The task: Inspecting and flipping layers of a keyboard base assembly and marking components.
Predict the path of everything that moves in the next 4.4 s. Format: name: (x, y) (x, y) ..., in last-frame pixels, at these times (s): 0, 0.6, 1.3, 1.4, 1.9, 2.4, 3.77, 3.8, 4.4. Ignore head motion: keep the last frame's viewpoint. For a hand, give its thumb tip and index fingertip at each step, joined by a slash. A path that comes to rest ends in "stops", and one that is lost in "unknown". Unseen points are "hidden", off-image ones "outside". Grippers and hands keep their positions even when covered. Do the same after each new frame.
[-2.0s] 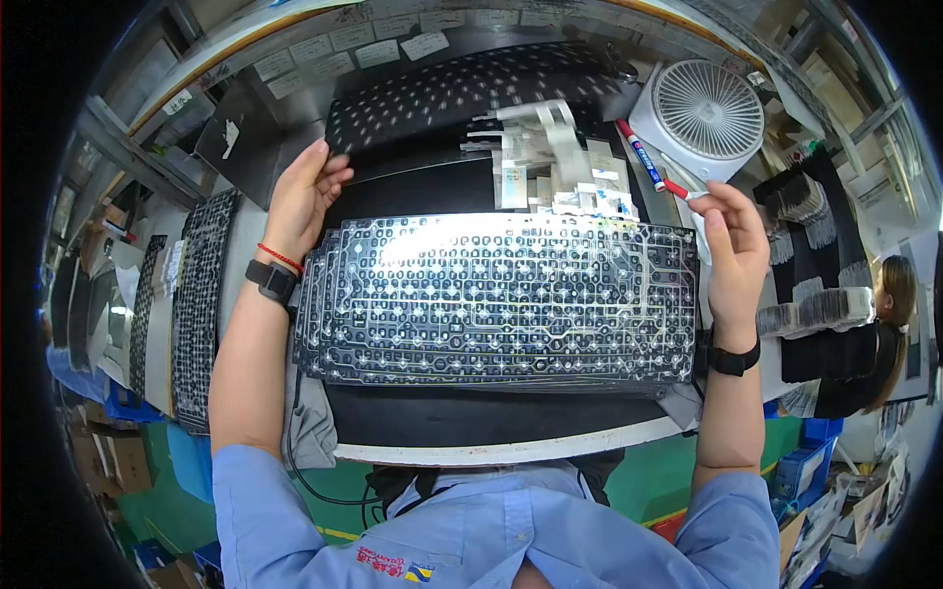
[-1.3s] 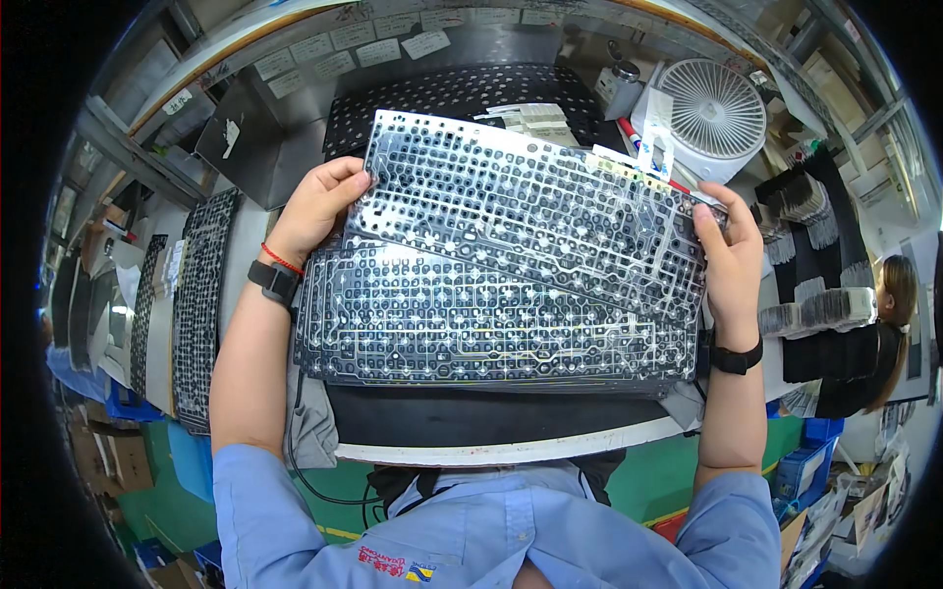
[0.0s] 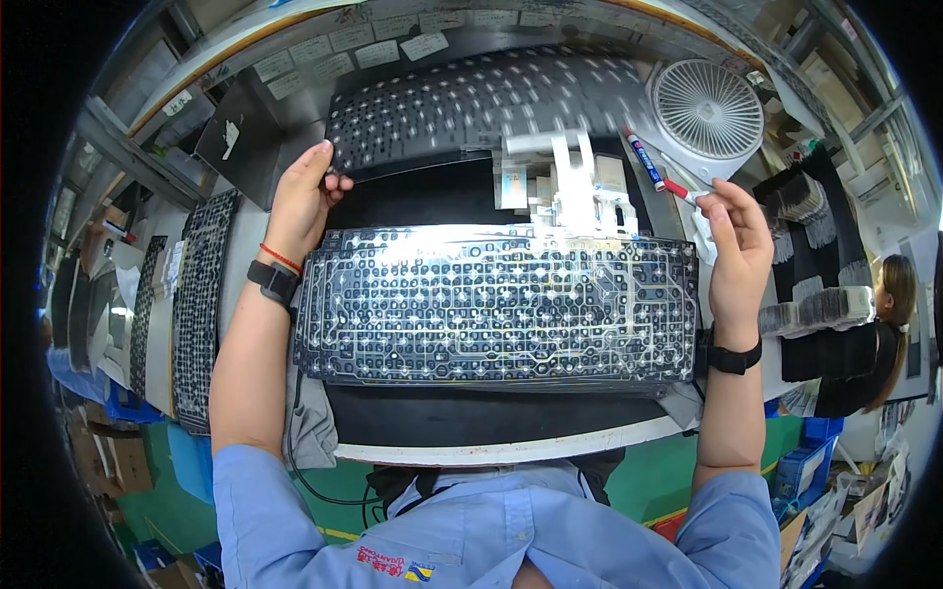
keyboard membrane sheet with black back: (486, 109) (459, 95) (459, 95) (459, 95) (459, 95) hidden hidden hidden hidden
keyboard membrane sheet with black back: (504, 302) (522, 248) (529, 172) (530, 160) (530, 178) (459, 89) stops
keyboard membrane sheet with black back: hidden (499, 303) (499, 303) (499, 303) (499, 303) (499, 303) (530, 125) (530, 130) (522, 176)
left hand: (326, 143)/(342, 149) (344, 158)/(381, 174) (341, 152)/(352, 162) (326, 149)/(342, 159) (353, 160)/(366, 162) (319, 143)/(335, 139) (348, 161)/(356, 149) (348, 160)/(356, 147) (344, 146)/(381, 151)
right hand: (711, 208)/(711, 183) (691, 210)/(689, 206) (715, 206)/(702, 197) (723, 211)/(711, 202) (706, 220)/(711, 202) (653, 257)/(657, 236) (718, 204)/(703, 196) (720, 204)/(704, 196) (691, 220)/(699, 191)

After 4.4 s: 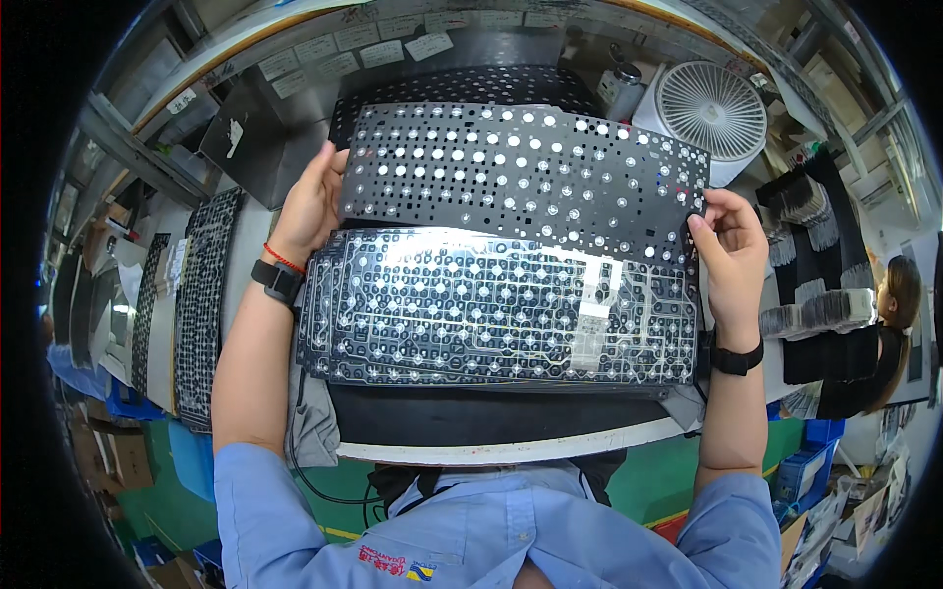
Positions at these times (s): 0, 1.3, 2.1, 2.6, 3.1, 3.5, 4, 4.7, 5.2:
keyboard membrane sheet with black back: (526, 177) (465, 91) (465, 91) (465, 91) hidden hidden hidden hidden hidden
keyboard membrane sheet with black back: (501, 309) (525, 245) (535, 152) (531, 184) (467, 92) (467, 92) (467, 92) (467, 92) hidden
keyboard membrane sheet with black back: hidden hidden (503, 303) (503, 303) (503, 303) (533, 232) (531, 177) (533, 183) (466, 94)
left hand: (347, 146)/(383, 152) (358, 164)/(379, 175) (319, 148)/(349, 155) (351, 150)/(363, 160) (330, 149)/(350, 144) (369, 183)/(387, 189) (353, 161)/(365, 165) (356, 161)/(371, 166) (328, 147)/(348, 141)
right hand: (694, 222)/(702, 193) (689, 215)/(684, 217) (718, 206)/(705, 198) (710, 216)/(717, 187) (656, 254)/(660, 239) (692, 211)/(691, 202) (708, 206)/(695, 197) (710, 219)/(712, 196) (659, 251)/(662, 234)

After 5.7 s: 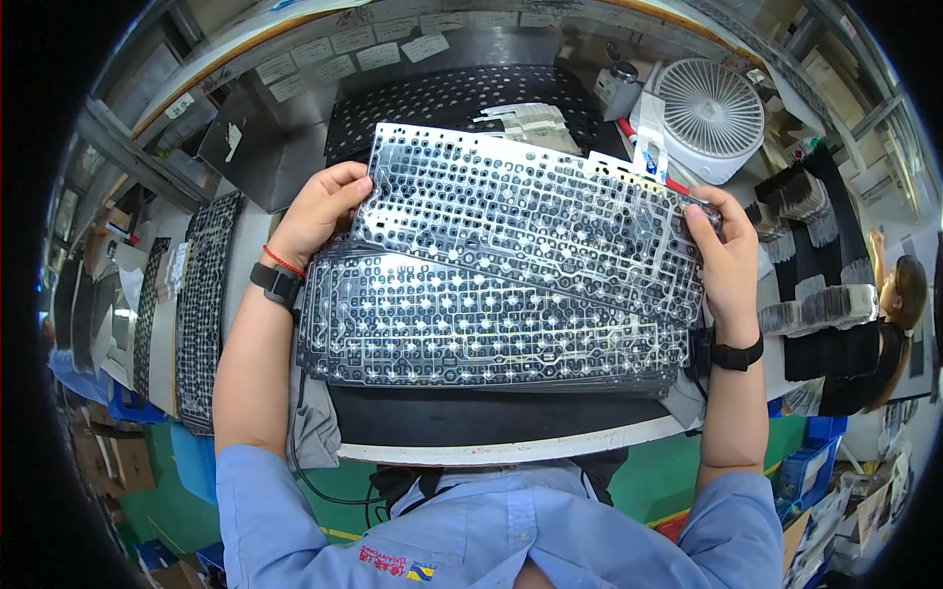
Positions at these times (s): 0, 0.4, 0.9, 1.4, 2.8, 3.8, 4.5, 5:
keyboard membrane sheet with black back: (530, 218) (527, 176) (529, 212) (529, 196) (516, 217) (500, 190) (502, 141) (507, 198)
left hand: (367, 181)/(382, 181) (352, 161)/(369, 162) (320, 146)/(357, 149) (343, 168)/(362, 140) (362, 164)/(375, 169) (348, 156)/(364, 154) (328, 145)/(343, 141) (342, 150)/(366, 143)
right hand: (692, 207)/(688, 194) (704, 203)/(688, 196) (748, 208)/(710, 203) (721, 214)/(714, 189) (632, 289)/(619, 244) (692, 336)/(688, 284) (685, 220)/(684, 191) (695, 220)/(701, 203)

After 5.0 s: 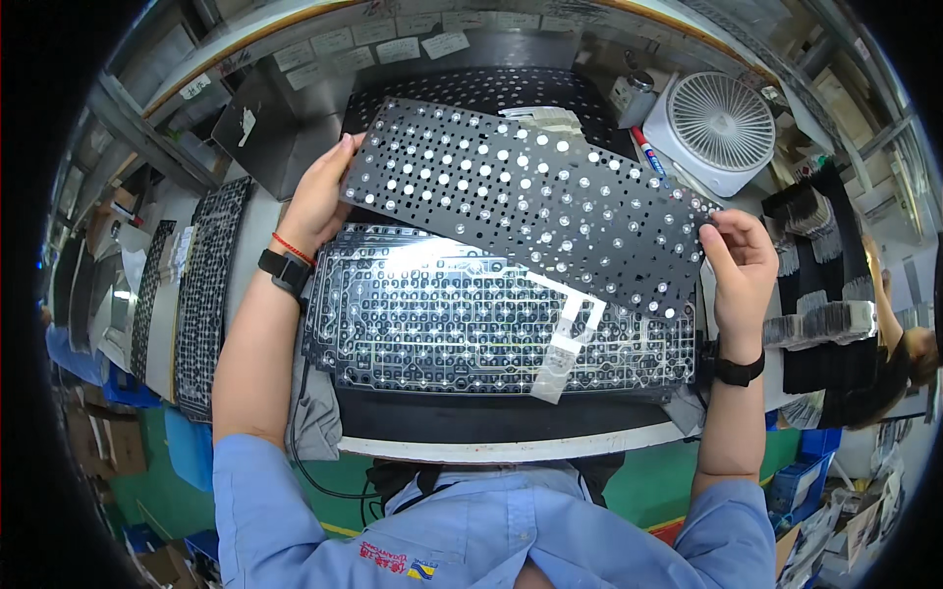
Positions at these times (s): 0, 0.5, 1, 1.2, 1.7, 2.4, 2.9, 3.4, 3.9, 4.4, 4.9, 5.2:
keyboard membrane sheet with black back: (528, 199) (512, 120) (487, 93) (487, 93) (487, 93) (487, 93) hidden hidden hidden hidden hidden hidden
keyboard membrane sheet with black back: (505, 321) (505, 321) (530, 262) (541, 218) (542, 170) (548, 185) (484, 96) stops
keyboard membrane sheet with black back: hidden hidden (502, 313) (502, 313) (502, 313) (502, 313) (502, 313) (541, 270) (539, 199) (533, 213) (533, 209) (539, 192)
left hand: (358, 142)/(383, 136) (341, 140)/(355, 143) (362, 144)/(388, 146) (381, 165)/(399, 174) (364, 151)/(377, 152) (370, 150)/(382, 163) (345, 141)/(363, 136) (353, 143)/(397, 163) (370, 157)/(384, 157) (407, 203)/(405, 155) (384, 145)/(385, 118) (328, 129)/(338, 128)
right hand: (705, 231)/(711, 214) (714, 227)/(711, 206) (681, 241)/(686, 232) (694, 225)/(695, 211) (715, 217)/(702, 210) (710, 227)/(716, 209) (661, 273)/(664, 241) (704, 219)/(706, 203) (711, 220)/(707, 208) (698, 234)/(700, 222) (698, 231)/(700, 219) (709, 216)/(704, 206)

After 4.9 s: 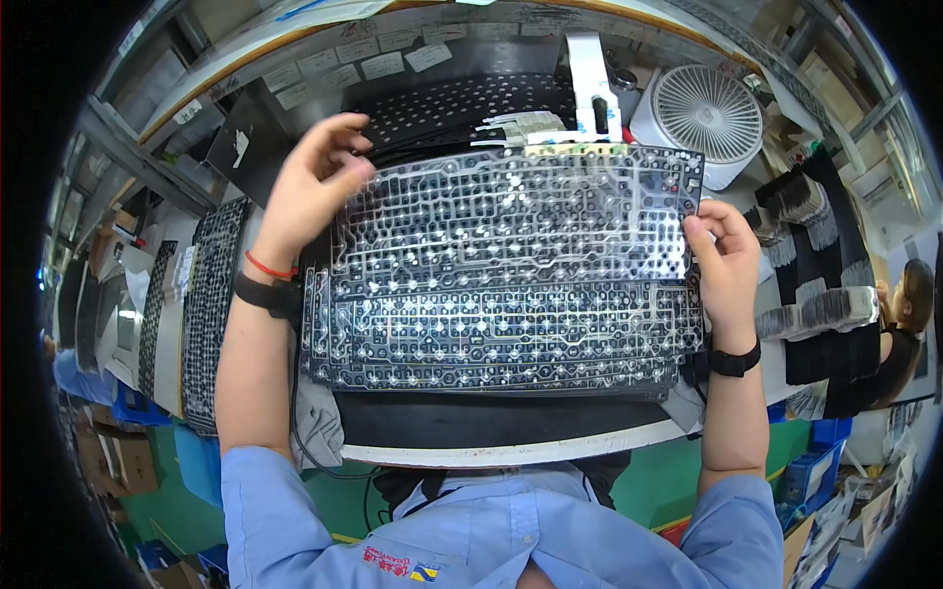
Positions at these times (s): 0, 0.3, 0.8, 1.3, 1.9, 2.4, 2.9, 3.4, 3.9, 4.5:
keyboard membrane sheet with black back: (519, 215) (524, 197) (532, 200) (533, 192) (532, 175) (470, 105) stops
keyboard membrane sheet with black back: (508, 325) (508, 325) (508, 325) (508, 325) (508, 325) (508, 325) (535, 261) (533, 270) (532, 189) (530, 208)
left hand: (370, 161)/(370, 135) (317, 148)/(327, 145) (257, 147)/(260, 117) (351, 163)/(364, 175) (352, 162)/(367, 153) (319, 141)/(335, 134) (366, 167)/(392, 169) (339, 144)/(377, 141) (363, 173)/(373, 176) (337, 154)/(361, 149)
right hand: (686, 226)/(687, 213) (697, 210)/(692, 200) (697, 209)/(692, 200) (703, 205)/(698, 198) (702, 217)/(711, 204) (684, 222)/(686, 199) (679, 224)/(681, 220) (679, 224)/(681, 218) (701, 204)/(687, 199) (739, 213)/(720, 201)

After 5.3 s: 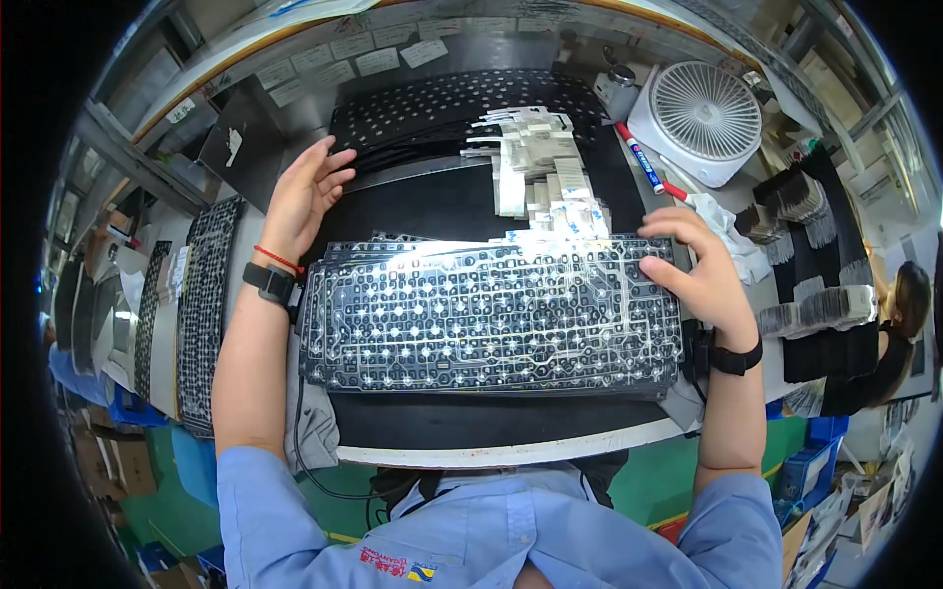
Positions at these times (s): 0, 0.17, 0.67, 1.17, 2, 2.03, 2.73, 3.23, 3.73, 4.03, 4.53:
keyboard membrane sheet with black back: (498, 314) (508, 295) (520, 205) (528, 164) (507, 146) (498, 133) (463, 102) (463, 102) (463, 102) (463, 102) hidden
keyboard membrane sheet with black back: hidden hidden (491, 320) (491, 320) (491, 320) (491, 320) (515, 248) (517, 183) (521, 190) (526, 181) (462, 107)
left hand: (321, 144)/(341, 140) (333, 150)/(360, 153) (364, 172)/(375, 181) (309, 144)/(345, 148) (337, 153)/(350, 167) (329, 150)/(343, 164) (339, 149)/(378, 168) (355, 161)/(367, 168) (321, 139)/(352, 139) (352, 162)/(369, 159) (321, 145)/(340, 141)
right hand: (651, 261)/(655, 231) (664, 238)/(668, 227) (695, 205)/(684, 200) (731, 211)/(713, 204) (705, 213)/(706, 198) (704, 212)/(705, 196) (686, 214)/(684, 209) (694, 211)/(682, 206) (729, 211)/(718, 203) (698, 221)/(702, 201) (655, 250)/(655, 235)

